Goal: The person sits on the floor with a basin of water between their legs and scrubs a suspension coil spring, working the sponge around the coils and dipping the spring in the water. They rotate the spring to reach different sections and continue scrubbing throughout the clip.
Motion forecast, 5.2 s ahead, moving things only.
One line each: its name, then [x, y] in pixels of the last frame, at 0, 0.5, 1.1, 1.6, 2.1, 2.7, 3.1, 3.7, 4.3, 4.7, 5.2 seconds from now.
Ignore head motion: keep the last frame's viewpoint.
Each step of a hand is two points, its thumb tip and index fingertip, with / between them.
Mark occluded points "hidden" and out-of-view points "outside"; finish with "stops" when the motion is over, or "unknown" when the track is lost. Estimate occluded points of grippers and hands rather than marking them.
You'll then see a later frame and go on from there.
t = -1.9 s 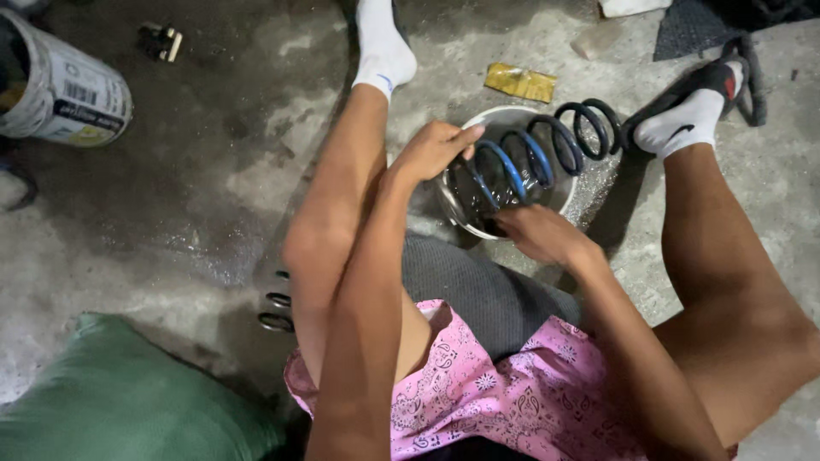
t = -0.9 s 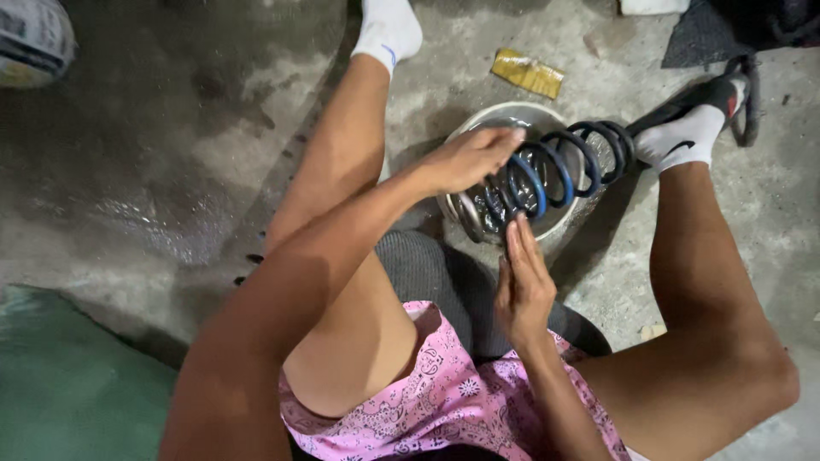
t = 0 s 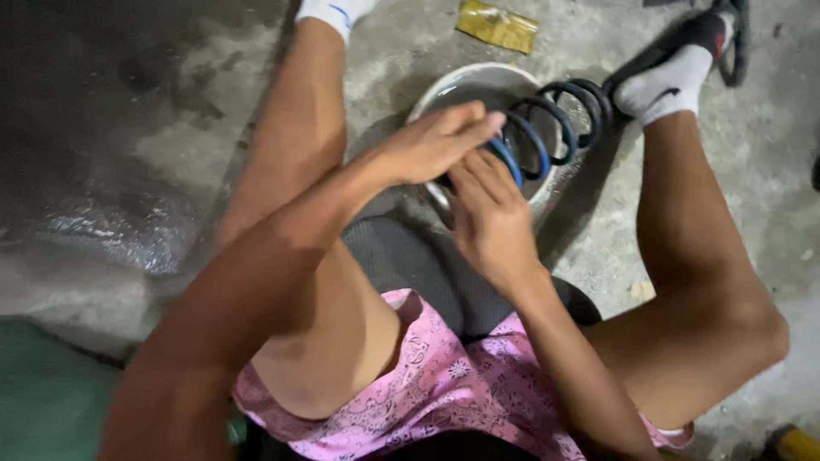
blue and black coil spring: [528, 138] [509, 152] [508, 148] [510, 147] [508, 154] [515, 153] [516, 150] [517, 151] [516, 144] [520, 148] [508, 160]
small black scrubbing pad: hidden [484, 213] [466, 199] [451, 188] [463, 203] [473, 200] [498, 215] [489, 212] [479, 210] [495, 213] [537, 100]
left hand: [494, 123]/[469, 139] [472, 137]/[451, 153] [469, 107]/[445, 148] [455, 102]/[443, 139] [461, 102]/[455, 132] [470, 95]/[464, 111] [477, 102]/[464, 125] [484, 99]/[463, 128] [476, 85]/[465, 113] [500, 114]/[472, 125] [483, 132]/[473, 140]
right hand: [462, 205]/[454, 159] [471, 220]/[479, 186] [449, 180]/[445, 193] [451, 186]/[453, 202] [468, 205]/[463, 196] [473, 205]/[473, 200] [496, 229]/[516, 201] [484, 230]/[477, 190] [491, 233]/[486, 189] [510, 229]/[500, 195] [550, 109]/[556, 75]

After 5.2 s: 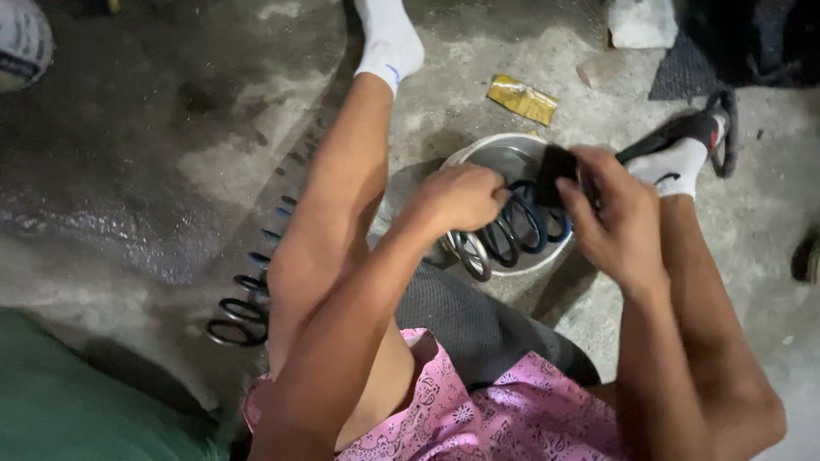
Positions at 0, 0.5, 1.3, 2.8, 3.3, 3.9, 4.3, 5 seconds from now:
blue and black coil spring: [519, 220] [544, 211] [544, 211] [544, 211] [544, 211] [532, 214] stops
small black scrubbing pad: [555, 175] [568, 234] [494, 165] [539, 229] [552, 264] [513, 281] [492, 255] [504, 273]
left hand: [501, 194]/[490, 199] [562, 216]/[551, 199] [489, 154]/[484, 151] [556, 230]/[559, 222] [554, 264]/[574, 257] [487, 229]/[484, 214] [513, 207]/[469, 223] [521, 196]/[466, 220]
right hand: [566, 184]/[573, 157] [561, 229]/[562, 218] [583, 234]/[572, 229] [559, 253]/[552, 232] [551, 269]/[548, 257] [522, 265]/[510, 259] [501, 246]/[498, 254] [505, 255]/[504, 252]

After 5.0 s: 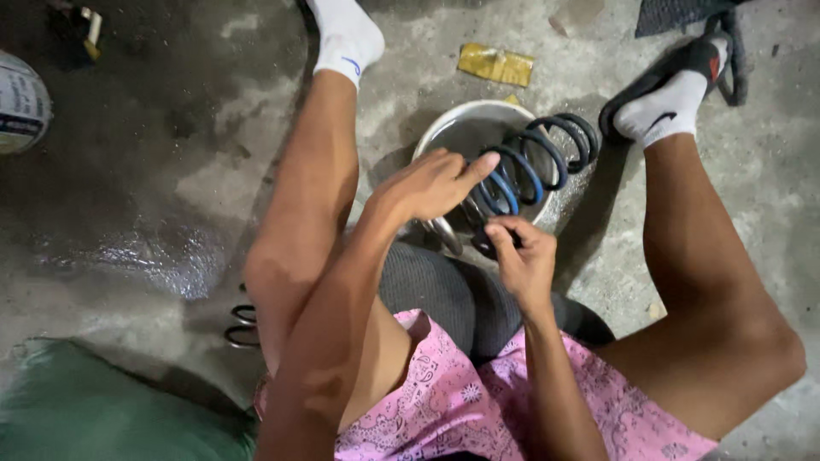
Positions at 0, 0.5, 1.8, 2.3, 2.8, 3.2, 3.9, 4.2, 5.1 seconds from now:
small black scrubbing pad: [489, 241] [474, 219] [486, 237] [513, 236] [496, 244] [492, 217] [491, 238] [497, 249] [490, 234]
left hand: [491, 158]/[447, 194] [496, 159]/[458, 187] [496, 159]/[460, 184] [499, 155]/[468, 183] [499, 159]/[463, 185] [491, 161]/[454, 188] [482, 166]/[445, 193] stops
right hand: [487, 222]/[488, 219] [484, 209]/[484, 200] [487, 220]/[481, 215] [529, 220]/[527, 225] [490, 240]/[495, 237] [485, 218]/[488, 211] [481, 235]/[478, 234] [498, 243]/[493, 240] [478, 231]/[496, 244]

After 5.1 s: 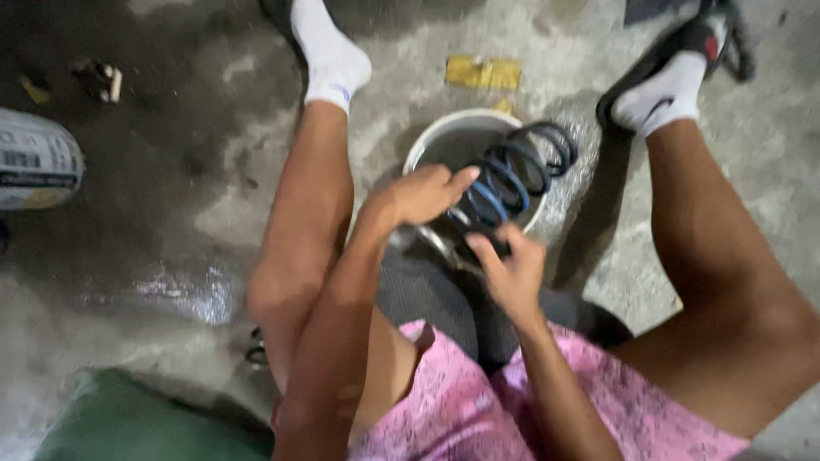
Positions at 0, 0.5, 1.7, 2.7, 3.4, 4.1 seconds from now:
blue and black coil spring: [497, 187] [498, 187] [481, 203] [490, 201] [481, 197] [481, 197]
small black scrubbing pad: [489, 241] [506, 264] [541, 161] hidden hidden hidden
left hand: [470, 173]/[442, 207] [479, 174]/[445, 210] [466, 170]/[468, 171] [482, 148]/[478, 170] [471, 19]/[499, 50] [594, 10]/[589, 31]
right hand: [477, 238]/[497, 250] [501, 254]/[512, 250] [539, 149]/[539, 141] [489, 153]/[473, 150] [486, 185]/[483, 183] [509, 171]/[506, 168]

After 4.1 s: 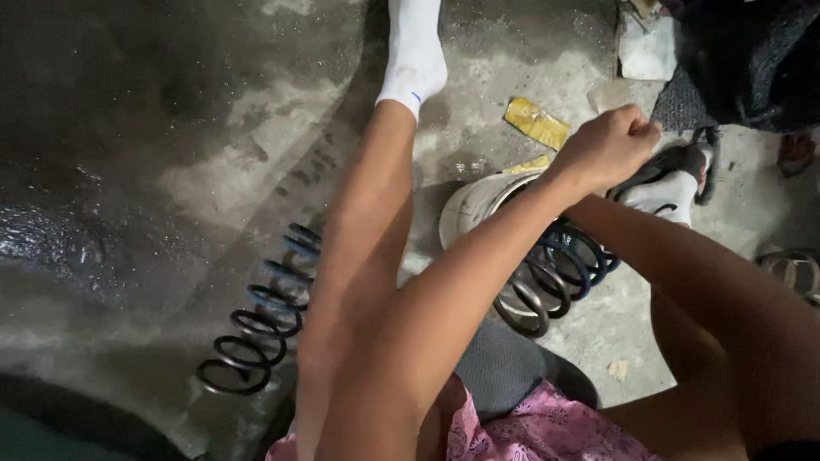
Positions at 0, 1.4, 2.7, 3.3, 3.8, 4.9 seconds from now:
blue and black coil spring: [553, 269] [553, 269] [556, 255] [536, 245] [519, 236] [521, 230]
small black scrubbing pad: hidden [563, 205] [518, 284] hidden hidden hidden
left hand: [660, 128]/[641, 139] [560, 179]/[571, 153] [520, 228]/[497, 222] [506, 209]/[464, 227] [482, 190]/[445, 217] [483, 194]/[447, 217]
right hand: [517, 224]/[508, 218] [606, 237]/[585, 210] [506, 300]/[533, 278] [483, 295]/[498, 264] [484, 294]/[506, 261] [488, 283]/[507, 251]

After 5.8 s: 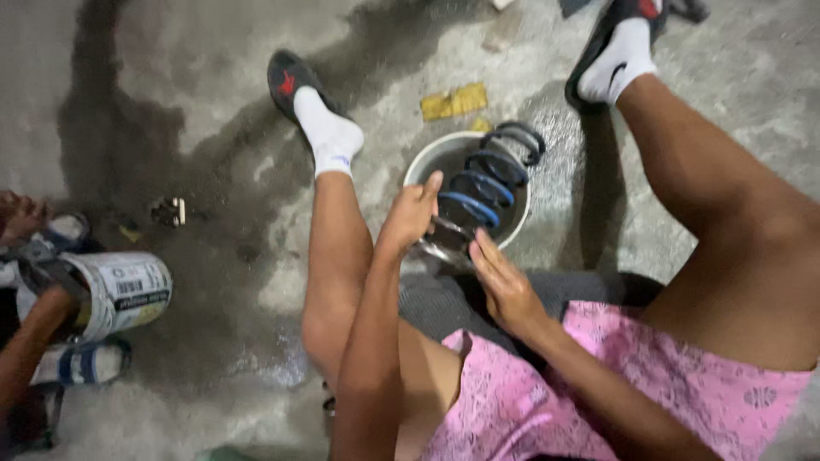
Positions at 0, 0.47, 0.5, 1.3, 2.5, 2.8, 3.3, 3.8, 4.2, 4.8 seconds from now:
small black scrubbing pad: [470, 251] [496, 244] [495, 248] [479, 251] [480, 234] [491, 243] [488, 239] [496, 239] [496, 241] [502, 247]
left hand: [437, 177]/[432, 215] [446, 175]/[437, 216] [447, 175]/[437, 216] [447, 178]/[436, 219] [454, 181]/[443, 218] stops
right hand: [481, 275]/[471, 242] [489, 247]/[491, 223] [490, 246]/[491, 221] [480, 241]/[476, 234] [466, 231]/[489, 235] [473, 235]/[491, 237] [464, 235]/[477, 222] [475, 233]/[496, 230] [479, 244]/[484, 235] [491, 248]/[495, 239]

